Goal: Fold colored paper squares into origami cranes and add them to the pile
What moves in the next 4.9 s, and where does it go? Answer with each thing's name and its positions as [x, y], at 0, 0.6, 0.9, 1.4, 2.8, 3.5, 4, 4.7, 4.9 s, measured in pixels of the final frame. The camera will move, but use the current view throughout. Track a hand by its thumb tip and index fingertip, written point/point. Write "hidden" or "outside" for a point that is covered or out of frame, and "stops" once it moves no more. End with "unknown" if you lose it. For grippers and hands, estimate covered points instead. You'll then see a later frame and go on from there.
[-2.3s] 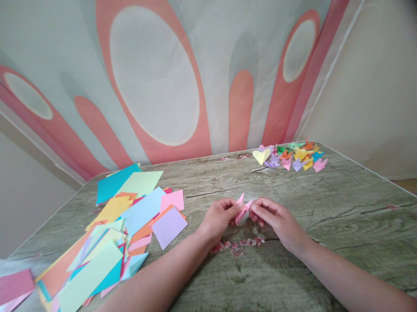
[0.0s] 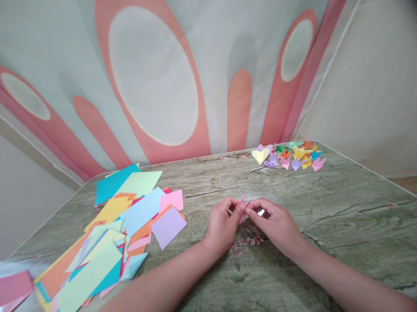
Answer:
left hand: [246, 205]/[244, 214] [246, 207]/[245, 211] [246, 207]/[246, 211] [245, 205]/[244, 209] [247, 209]/[244, 213] [244, 204]/[240, 211] [242, 206]/[245, 205] stops
right hand: [248, 210]/[247, 215] [249, 210]/[249, 214] [249, 211]/[250, 214] [251, 207]/[248, 212] [250, 208]/[249, 216] [250, 207]/[250, 215] [251, 208]/[246, 208] [252, 207]/[247, 204] [252, 206]/[249, 204]

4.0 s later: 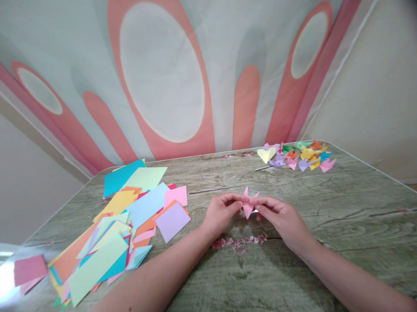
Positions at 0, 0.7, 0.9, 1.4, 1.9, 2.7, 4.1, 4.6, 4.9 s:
pink origami crane: [248, 204] [250, 201] [250, 201] [250, 202] [249, 202] [249, 203] [249, 205] [249, 210] [251, 213]
left hand: [246, 204]/[250, 203] [248, 205]/[248, 201] [249, 204]/[248, 202] [249, 202]/[246, 203] [249, 201]/[246, 204] [250, 203]/[243, 207] [253, 204]/[249, 211] [254, 208]/[251, 213] [254, 209]/[250, 216]
right hand: [255, 206]/[250, 206] [256, 205]/[252, 202] [256, 204]/[253, 202] [257, 204]/[253, 204] [256, 203]/[252, 204] [254, 203]/[254, 208] [253, 205]/[259, 205] [253, 205]/[253, 212] [252, 205]/[250, 213]

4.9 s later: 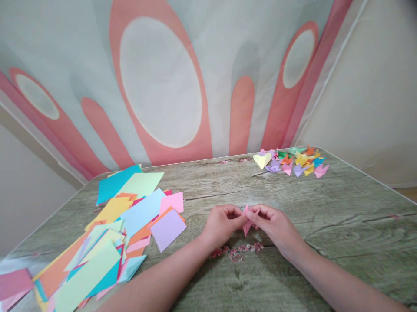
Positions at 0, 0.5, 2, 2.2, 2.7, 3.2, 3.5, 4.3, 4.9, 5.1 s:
pink origami crane: [248, 220] [248, 218] [242, 211] [241, 211] [247, 206] stops
left hand: [251, 216]/[247, 224] [251, 217]/[247, 224] [242, 209]/[240, 212] [242, 210]/[234, 202] [245, 212]/[245, 208] [245, 209]/[244, 208] [246, 209]/[243, 210] [249, 210]/[243, 212] [248, 211]/[239, 211] [248, 211]/[239, 202]
right hand: [249, 212]/[247, 220] [248, 210]/[248, 219] [250, 217]/[243, 213] [248, 217]/[243, 215] [252, 209]/[248, 209] [251, 210]/[248, 210] [252, 210]/[249, 212] [251, 210]/[251, 216] stops

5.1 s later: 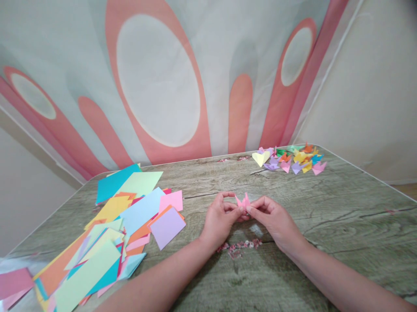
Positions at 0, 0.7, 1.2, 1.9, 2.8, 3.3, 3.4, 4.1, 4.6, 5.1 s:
pink origami crane: [243, 205] [244, 205] [243, 207] [242, 209] [236, 213] [223, 209] [223, 206] [217, 201] [226, 209] [225, 212]
left hand: [246, 208]/[237, 200] [248, 211]/[244, 215] [246, 213]/[243, 216] [242, 214]/[241, 215] [215, 206]/[215, 193] [219, 214]/[222, 206] [219, 215]/[224, 209] [211, 199]/[213, 192] [222, 214]/[225, 220] [224, 214]/[224, 220]
right hand: [248, 208]/[250, 211] [247, 210]/[246, 215] [245, 213]/[249, 220] [245, 215]/[246, 217] [256, 212]/[250, 208] [238, 218]/[230, 210] [238, 214]/[228, 202] [222, 201]/[218, 203] [233, 218]/[229, 217] [236, 229]/[223, 220]

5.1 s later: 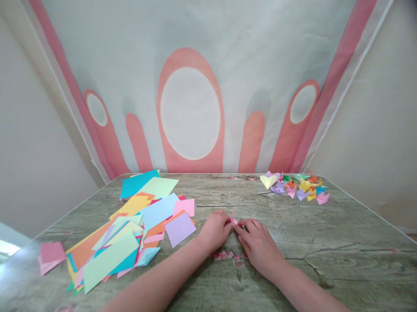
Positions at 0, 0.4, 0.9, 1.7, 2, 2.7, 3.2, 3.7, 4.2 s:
pink origami crane: [234, 223] [237, 235] [239, 235] [236, 234] [235, 231] [240, 240] stops
left hand: [232, 224]/[232, 230] [233, 234]/[236, 236] [235, 235]/[236, 237] [240, 239]/[243, 236] [238, 229]/[236, 236] [245, 241]/[242, 245] [247, 241]/[242, 245] [248, 239]/[243, 243] [249, 238]/[242, 243]
right hand: [242, 238]/[231, 229] [242, 239]/[242, 227] [240, 234]/[243, 239] [241, 234]/[237, 238] [248, 234]/[246, 230] [249, 236]/[245, 235] [248, 238]/[245, 235] [249, 236]/[247, 236] [251, 237]/[250, 240]

